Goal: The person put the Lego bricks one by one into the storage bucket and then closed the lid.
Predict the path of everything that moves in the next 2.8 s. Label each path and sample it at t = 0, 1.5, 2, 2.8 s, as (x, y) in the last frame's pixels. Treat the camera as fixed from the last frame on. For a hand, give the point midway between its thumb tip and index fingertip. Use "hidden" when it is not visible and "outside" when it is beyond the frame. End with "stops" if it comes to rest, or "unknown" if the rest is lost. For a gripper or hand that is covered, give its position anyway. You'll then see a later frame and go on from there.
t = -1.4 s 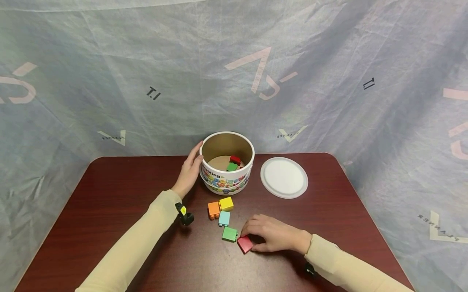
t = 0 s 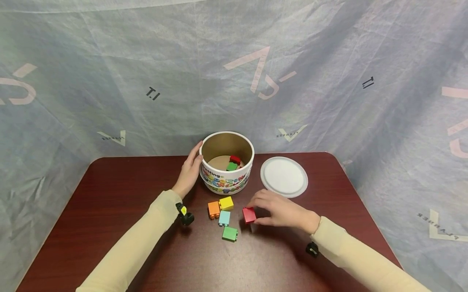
red Lego brick: (249, 215) (246, 166) (242, 156) (237, 143)
right hand: (251, 217) (248, 169) (245, 157) (239, 144)

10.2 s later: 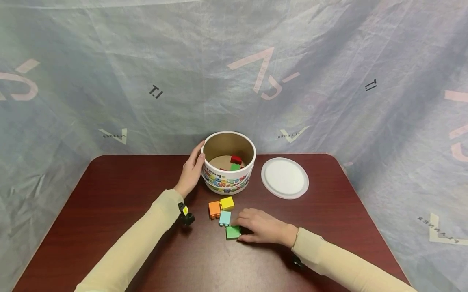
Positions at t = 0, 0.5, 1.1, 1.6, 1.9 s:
green Lego brick: (233, 233) (237, 229) (239, 215) (240, 187) (240, 166)
right hand: (235, 234) (239, 230) (241, 215) (244, 189) (244, 168)

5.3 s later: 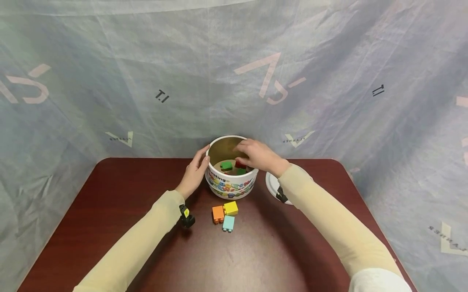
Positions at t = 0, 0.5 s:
right hand: (236, 156) (243, 163)

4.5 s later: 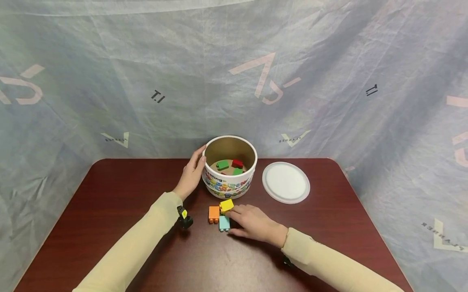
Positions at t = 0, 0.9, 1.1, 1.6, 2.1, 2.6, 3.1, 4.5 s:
light blue Lego brick: (224, 223) (224, 223) (225, 223) (227, 226) (233, 217) (237, 194) (237, 171) (236, 152)
right hand: (227, 224) (227, 224) (227, 224) (227, 225) (237, 220) (240, 195) (242, 174) (238, 154)

